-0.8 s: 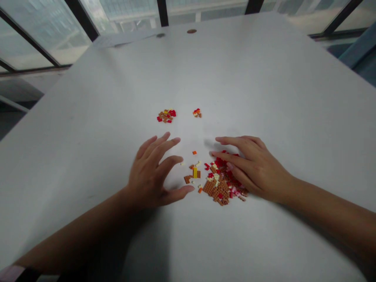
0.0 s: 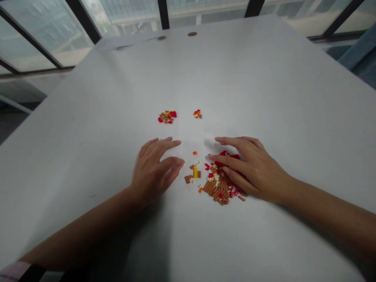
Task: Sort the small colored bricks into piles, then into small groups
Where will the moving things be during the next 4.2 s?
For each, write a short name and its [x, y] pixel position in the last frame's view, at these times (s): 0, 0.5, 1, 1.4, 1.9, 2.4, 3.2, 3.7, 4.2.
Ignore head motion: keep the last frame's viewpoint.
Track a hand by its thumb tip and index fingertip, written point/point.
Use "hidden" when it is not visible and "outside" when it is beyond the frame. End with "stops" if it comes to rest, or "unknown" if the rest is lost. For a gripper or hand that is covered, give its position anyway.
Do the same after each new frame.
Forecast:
right hand: [226, 166]/[211, 158] [228, 194]/[213, 189] [225, 189]/[211, 181] [228, 185]/[212, 180] [228, 195]/[211, 190] [233, 190]/[218, 187] [240, 197]/[225, 202] [237, 184]/[227, 188] [226, 202]/[221, 202]

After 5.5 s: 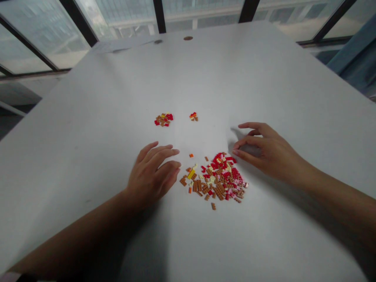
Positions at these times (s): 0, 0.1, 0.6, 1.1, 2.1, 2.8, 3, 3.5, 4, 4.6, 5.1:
tiny pale brick: hidden hidden [222, 151] [225, 144] [200, 117] hidden hidden hidden hidden hidden hidden
left hand: [176, 167]/[180, 167] [176, 167]/[180, 167] [177, 168]/[179, 167] [177, 169]/[181, 168] [175, 167]/[181, 170] [189, 190]/[195, 176] [189, 190]/[193, 176] [192, 195]/[193, 174] [193, 195]/[184, 163] [191, 192]/[182, 176] [189, 189]/[197, 184]
right hand: [235, 149]/[233, 151] [235, 149]/[232, 150] [229, 152]/[223, 153] [227, 143]/[225, 143] [205, 118]/[199, 118] [230, 158]/[215, 163] [230, 161]/[215, 165] [228, 168]/[212, 170] [229, 163]/[214, 164] stops

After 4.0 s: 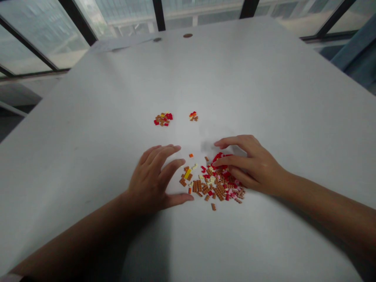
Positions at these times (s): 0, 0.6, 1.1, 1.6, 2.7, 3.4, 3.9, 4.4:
left hand: [193, 196]/[184, 163] [191, 192]/[182, 176] [189, 190]/[197, 185] [187, 184]/[190, 181] [196, 213]/[202, 187] [196, 218]/[195, 189] [193, 203]/[190, 188] [192, 201]/[193, 185]
right hand: [229, 163]/[214, 164] [228, 162]/[214, 165] [229, 161]/[215, 164] [229, 161]/[215, 163] [229, 161]/[215, 163] [216, 185]/[211, 187] [217, 183]/[212, 185] [215, 181]/[215, 183]

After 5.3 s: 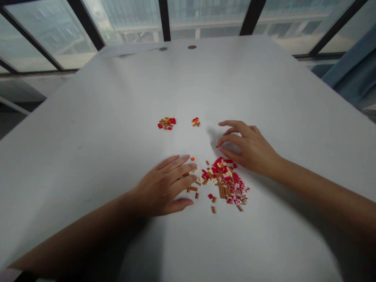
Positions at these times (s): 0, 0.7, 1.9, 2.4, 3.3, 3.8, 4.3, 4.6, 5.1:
tiny reddish-brown brick: [217, 147] [201, 121] [197, 121] hidden hidden hidden hidden hidden hidden
left hand: [191, 199]/[195, 180] [192, 199]/[195, 181] [192, 199]/[195, 181] [192, 199]/[195, 182] [191, 199]/[195, 182] [195, 204]/[201, 181] [194, 201]/[198, 177] [194, 199]/[198, 177] [186, 184]/[192, 180]
right hand: [220, 146]/[217, 145] [208, 123]/[202, 122] [197, 118]/[198, 120] [204, 116]/[203, 119] [216, 141]/[208, 140] [224, 170]/[215, 169] [224, 171]/[213, 170] [220, 172]/[212, 170] [211, 176]/[203, 174]

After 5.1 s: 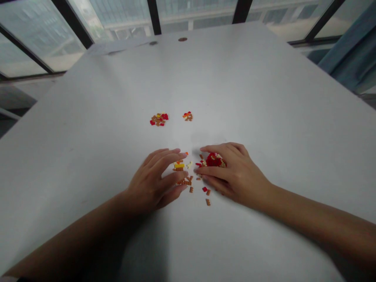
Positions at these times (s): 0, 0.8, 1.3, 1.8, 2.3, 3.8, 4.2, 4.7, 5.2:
pile of small mixed-color bricks: [217, 166] [217, 166] [217, 166] [217, 166] [217, 166] [217, 166] [217, 166] [218, 175] [218, 176]
tiny cream brick: hidden [198, 174] [214, 157] [197, 116] [194, 116] hidden hidden hidden hidden
left hand: [181, 182]/[186, 177] [181, 184]/[184, 180] [182, 184]/[185, 181] [183, 187]/[185, 183] [182, 186]/[185, 183] [186, 195]/[192, 176] [188, 200]/[192, 166] stops
right hand: [205, 172]/[197, 171] [204, 173]/[201, 173] [218, 158]/[215, 157] [197, 114]/[197, 116] [199, 113]/[196, 116] [218, 170]/[205, 164] [216, 170]/[207, 163] [215, 169]/[203, 162] [219, 171]/[211, 170]

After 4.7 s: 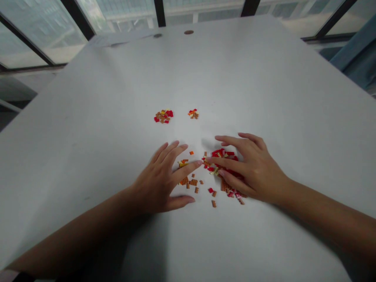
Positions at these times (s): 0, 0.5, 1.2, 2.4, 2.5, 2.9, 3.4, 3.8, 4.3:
tiny cream brick: hidden hidden hidden [215, 170] [215, 170] [214, 171] [218, 133] [200, 115] hidden
right hand: [222, 167]/[209, 160] [227, 169]/[218, 168] [229, 179]/[209, 174] [223, 169]/[218, 168] [223, 168]/[216, 167] [220, 169]/[214, 168] [221, 131]/[217, 129] [202, 111]/[202, 110] [214, 117]/[211, 116]

